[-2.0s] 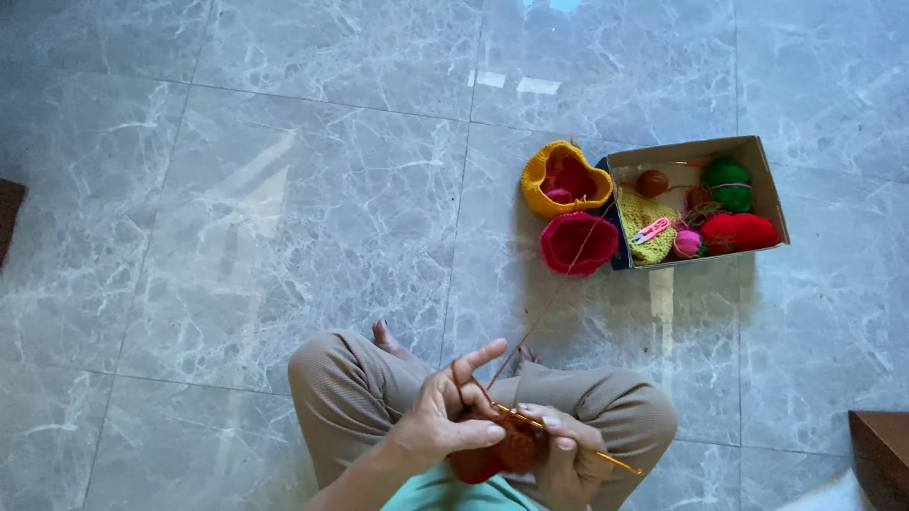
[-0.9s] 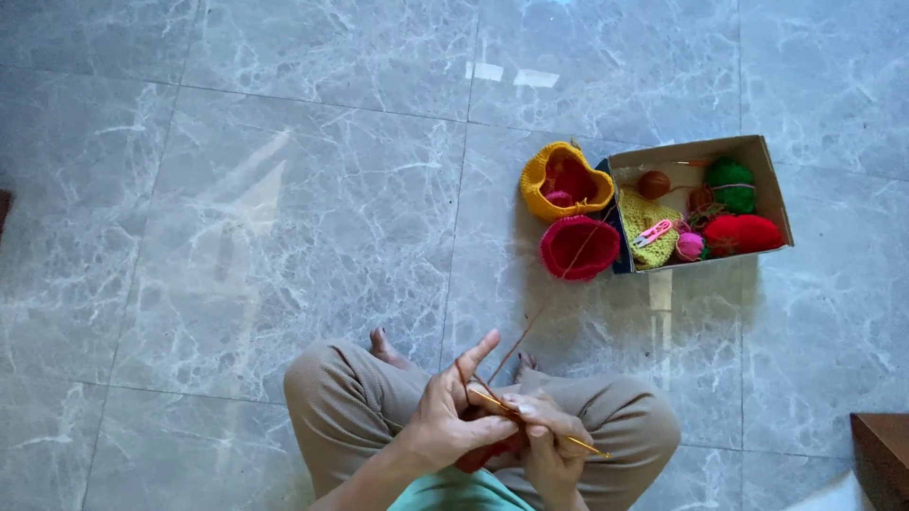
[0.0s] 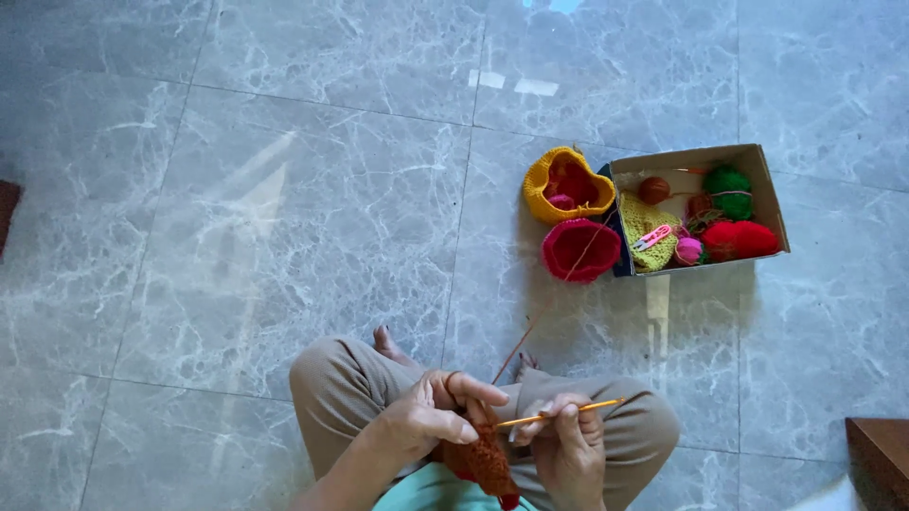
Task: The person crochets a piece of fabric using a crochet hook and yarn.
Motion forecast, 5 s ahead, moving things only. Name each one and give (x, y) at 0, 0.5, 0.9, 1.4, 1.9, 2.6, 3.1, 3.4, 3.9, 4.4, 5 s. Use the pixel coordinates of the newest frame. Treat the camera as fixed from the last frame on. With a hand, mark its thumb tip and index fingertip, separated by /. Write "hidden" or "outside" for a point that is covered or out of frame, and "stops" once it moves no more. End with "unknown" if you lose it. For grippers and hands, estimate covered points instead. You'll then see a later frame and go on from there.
gold crochet hook: (557, 413) (555, 427) (586, 474) (552, 439) (565, 481) (552, 441) outside (551, 498) (550, 479) (544, 473) (561, 465)
rust-brown crocheted piece: (480, 457) (507, 470) outside (509, 454) (489, 510) (474, 502) (467, 491) (478, 507) (493, 491) (485, 496) (492, 489)
left hand: (466, 435)/(497, 400) (501, 455)/(522, 395) (490, 499)/(528, 444) (526, 453)/(509, 370) (498, 501)/(508, 411) (486, 478)/(490, 383) (480, 453)/(476, 380) (490, 481)/(504, 401) (504, 472)/(509, 405) (507, 475)/(489, 374) (507, 468)/(502, 386)
right hand: (575, 409)/(553, 413) (566, 427)/(547, 427) (598, 470)/(571, 477) (544, 434)/(529, 429) (553, 481)/(542, 470) (573, 436)/(548, 437) (516, 507)/(516, 483) (547, 510)/(535, 484) (545, 480)/(532, 465) (543, 482)/(534, 466) (569, 470)/(549, 460)

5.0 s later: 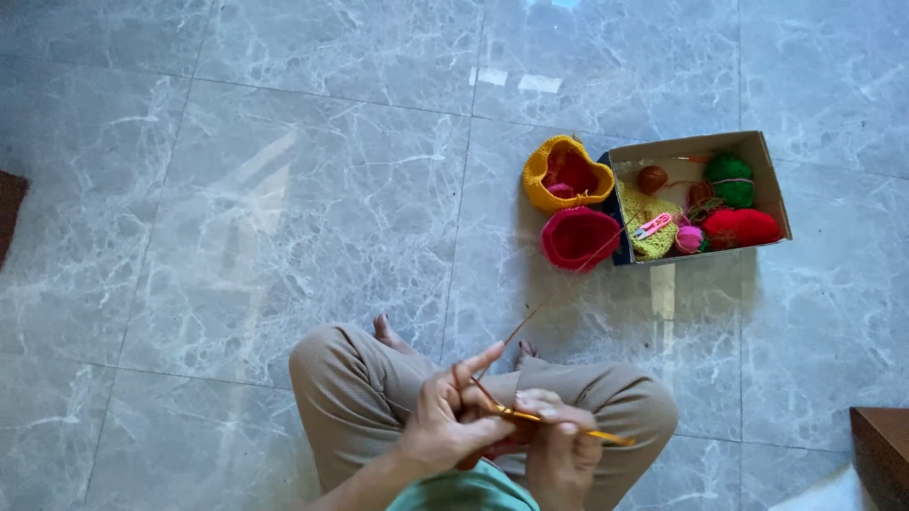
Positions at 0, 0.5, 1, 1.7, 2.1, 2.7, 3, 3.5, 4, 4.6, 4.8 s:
gold crochet hook: (557, 423) (547, 422) (547, 415) (555, 441) (562, 412) (543, 479) (551, 453) (550, 445) (556, 442) (559, 428) (546, 427)
rust-brown crocheted piece: (490, 447) (486, 452) (497, 444) (496, 442) (492, 452) (486, 442) (477, 459) (493, 444) (492, 450) (496, 425) (500, 454)
left hand: (504, 427)/(500, 351) (493, 439)/(503, 346) (502, 427)/(511, 358) (495, 446)/(497, 360) (490, 440)/(499, 357) (486, 423)/(489, 366) (495, 432)/(499, 364) (508, 433)/(503, 354) (495, 435)/(495, 341) (517, 428)/(503, 341) (514, 427)/(498, 342)
right hand: (564, 428)/(545, 419) (550, 425)/(534, 416) (558, 413)/(535, 413) (546, 438)/(536, 425) (581, 412)/(557, 407) (511, 456)/(519, 441) (561, 473)/(544, 447) (541, 444)/(538, 431) (575, 468)/(561, 438) (560, 431)/(553, 419) (533, 427)/(528, 413)

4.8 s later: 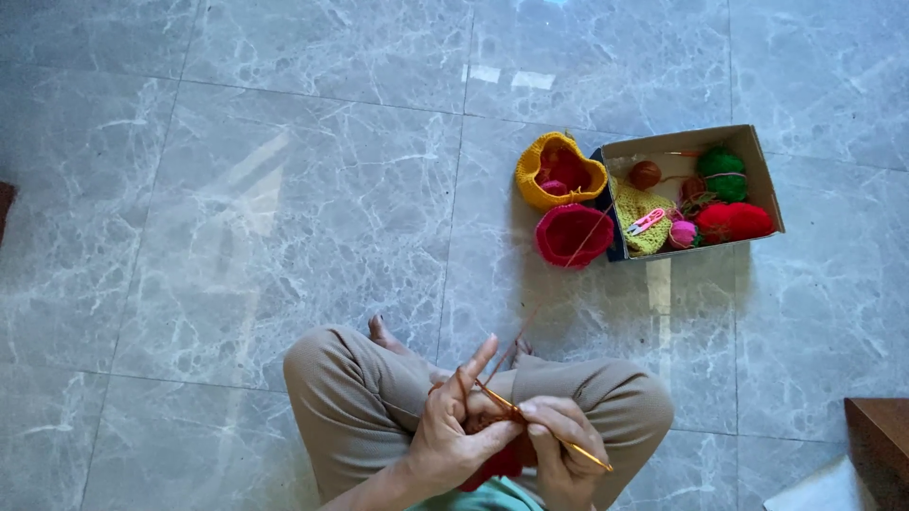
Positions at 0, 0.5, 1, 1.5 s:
gold crochet hook: (543, 426) (534, 428) (574, 437) (564, 407)
rust-brown crocheted piece: (497, 454) (486, 458) (471, 474) (503, 430)
left hand: (511, 427)/(494, 342) (508, 435)/(492, 346) (471, 459)/(504, 404) (491, 433)/(503, 364)
right hand: (530, 426)/(524, 412) (515, 425)/(513, 407) (592, 436)/(573, 433) (575, 406)/(556, 401)

